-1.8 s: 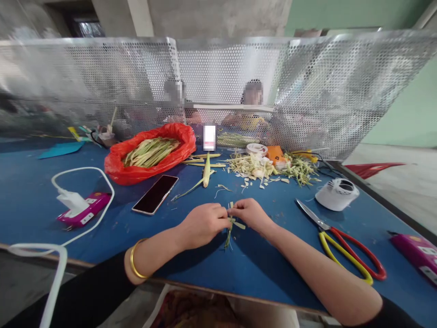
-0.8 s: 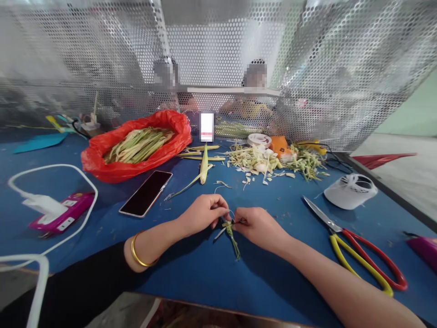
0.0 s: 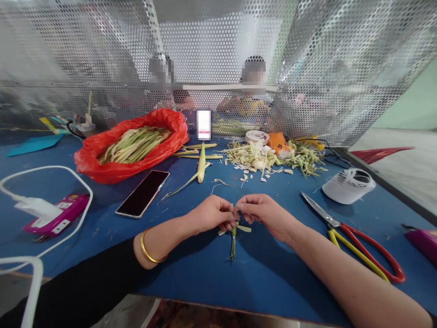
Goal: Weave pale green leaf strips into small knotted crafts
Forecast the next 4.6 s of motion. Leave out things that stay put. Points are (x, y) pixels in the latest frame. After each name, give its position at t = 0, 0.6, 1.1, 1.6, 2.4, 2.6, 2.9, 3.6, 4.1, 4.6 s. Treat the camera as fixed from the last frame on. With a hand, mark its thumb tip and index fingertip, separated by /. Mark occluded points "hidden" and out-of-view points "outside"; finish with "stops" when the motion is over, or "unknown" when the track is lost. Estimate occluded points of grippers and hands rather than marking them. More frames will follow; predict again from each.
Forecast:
small woven green leaf craft: (234, 233) (234, 232) (231, 229) (235, 231) (230, 220) (229, 218) (231, 221) (233, 221) (229, 218) (232, 223)
length of thin white thread: (235, 210) (232, 199) (231, 200) (233, 200) (235, 200) (236, 202) (237, 205) (240, 212) (234, 202) (233, 197)
left hand: (239, 220)/(238, 222) (241, 214)/(238, 219) (238, 214)/(238, 213) (237, 219)/(234, 215) (231, 206)/(236, 209) (231, 204)/(234, 208) (232, 206)/(235, 209) (233, 207)/(234, 209) (227, 205)/(225, 209) (235, 196)/(235, 207)
right hand: (235, 206)/(239, 213) (242, 208)/(246, 210) (240, 222)/(244, 226) (236, 215)/(234, 208) (238, 218)/(235, 217) (238, 209)/(232, 209) (236, 209)/(234, 208) (243, 213)/(245, 216) (247, 216)/(249, 220) (237, 212)/(242, 215)

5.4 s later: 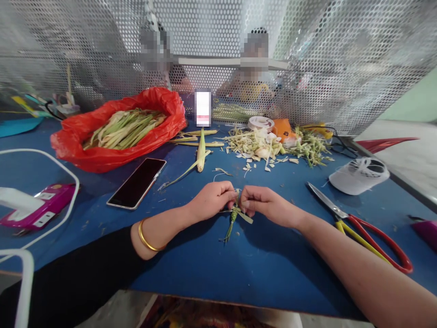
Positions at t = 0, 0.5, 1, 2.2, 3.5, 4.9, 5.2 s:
length of thin white thread: (238, 191) (235, 192) hidden (237, 190) (241, 223) (239, 233) (240, 233)
left hand: (240, 195)/(233, 204) (237, 195)/(236, 201) (234, 206)/(238, 215) (238, 190)/(239, 200) (238, 202)/(236, 203) (231, 195)/(233, 199) (236, 197)/(232, 200)
right hand: (240, 206)/(247, 208) (236, 196)/(243, 204) (240, 193)/(241, 199) (240, 192)/(249, 201) (247, 195)/(238, 184) (238, 201)/(231, 198) (237, 201)/(235, 202)

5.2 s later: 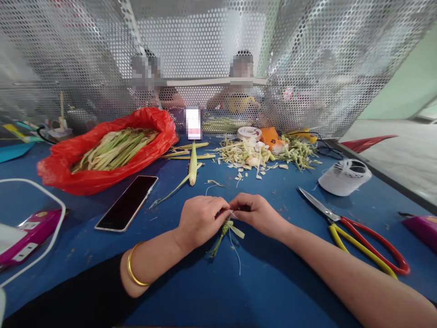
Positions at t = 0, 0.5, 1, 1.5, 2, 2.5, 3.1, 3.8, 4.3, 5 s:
small woven green leaf craft: (225, 229) (227, 229) (229, 226) (228, 225) (228, 224) (233, 218) (227, 226) (239, 214) (250, 197) (232, 198)
length of thin white thread: (235, 248) (235, 247) (237, 212) (236, 206) (241, 197) (240, 211) (236, 217) (232, 191) (250, 175) (254, 187)
left hand: (228, 209)/(225, 212) (229, 209)/(227, 213) (227, 209)/(227, 213) (225, 208)/(226, 213) (225, 208)/(226, 212) (226, 203)/(219, 211) (231, 205)/(222, 214) (228, 189)/(224, 185) (251, 196)/(247, 199) (236, 194)/(232, 192)
right hand: (230, 213)/(229, 214) (229, 213)/(228, 212) (242, 209)/(241, 211) (240, 198)/(237, 203) (252, 184)/(260, 199) (240, 200)/(248, 210) (241, 208)/(251, 214) (233, 196)/(238, 208) (252, 178)/(250, 191) (289, 167)/(288, 166)

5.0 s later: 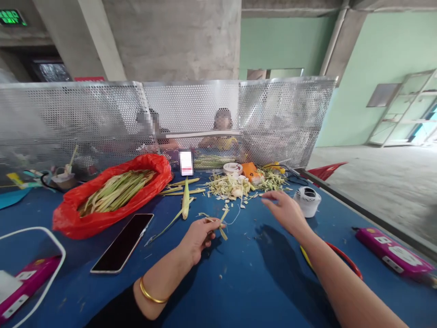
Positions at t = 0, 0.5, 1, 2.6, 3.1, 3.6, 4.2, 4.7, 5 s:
small woven green leaf craft: (220, 227) (215, 214) (218, 176) hidden hidden hidden (222, 193) (201, 212) (201, 209)
scissors with red and yellow handles: (331, 249) (306, 240) (301, 230) (250, 201) (250, 202) (251, 201) (254, 198) (241, 222) (244, 225)
left hand: (223, 223)/(221, 222) (218, 211)/(216, 213) (222, 175)/(219, 178) unknown
right hand: (260, 196)/(261, 196) (318, 259)/(309, 247) (313, 247)/(299, 225) (241, 204)/(243, 209) (241, 203)/(244, 209) (242, 201)/(249, 210) (249, 198)/(245, 199) (239, 236)/(236, 215) (243, 239)/(236, 217)

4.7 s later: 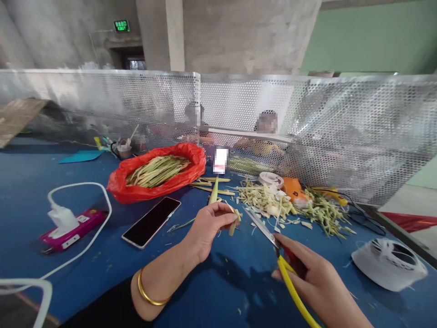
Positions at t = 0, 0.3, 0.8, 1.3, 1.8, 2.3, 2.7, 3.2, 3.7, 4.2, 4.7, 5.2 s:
small woven green leaf craft: (234, 220) (234, 217) (234, 218) (233, 220) (233, 221) (233, 218) (231, 215) (236, 222) (237, 225) stops
scissors with red and yellow handles: (279, 251) (285, 257) (283, 262) (285, 265) (286, 267) (290, 254) (280, 259) (279, 257) (279, 258) (277, 258) stops
left hand: (239, 216)/(232, 214) (237, 219)/(235, 216) (237, 224)/(235, 219) (235, 226)/(234, 210) (236, 227)/(235, 211) (234, 215)/(233, 213) (229, 209)/(228, 208) (234, 217)/(235, 212) (233, 215)/(235, 214) (236, 220)/(240, 219) stops
right hand: (273, 267)/(272, 238) (279, 275)/(272, 241) (280, 280)/(270, 243) (280, 282)/(271, 247) (283, 282)/(272, 250) (284, 267)/(278, 237) (276, 275)/(271, 243) (273, 272)/(270, 241) (276, 270)/(270, 238) (273, 271)/(268, 238) (268, 272)/(265, 242) (274, 268)/(266, 241)

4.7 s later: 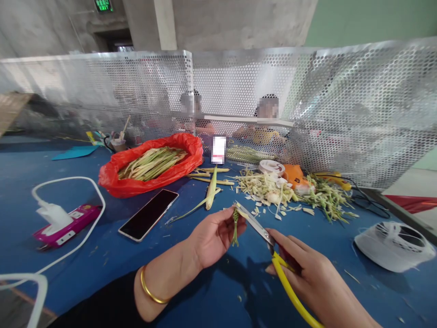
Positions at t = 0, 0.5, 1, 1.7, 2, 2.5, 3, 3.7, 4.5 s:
small woven green leaf craft: (236, 219) (235, 219) (237, 215) (234, 210) (232, 208) (231, 208) (233, 212) (232, 213) (236, 211)
left hand: (233, 211)/(237, 210) (233, 210)/(238, 210) (233, 207)/(236, 207) (237, 209)/(234, 202) (232, 206)/(231, 199) (230, 202)/(228, 202) (237, 210)/(231, 205) (239, 209)/(231, 206) (240, 211)/(247, 217)
right hand: (268, 261)/(264, 231) (273, 256)/(265, 230) (274, 252)/(270, 229) (270, 265)/(261, 239) (276, 257)/(268, 233) (273, 264)/(270, 233) (271, 265)/(266, 233) (272, 264)/(267, 236) (280, 260)/(273, 228)

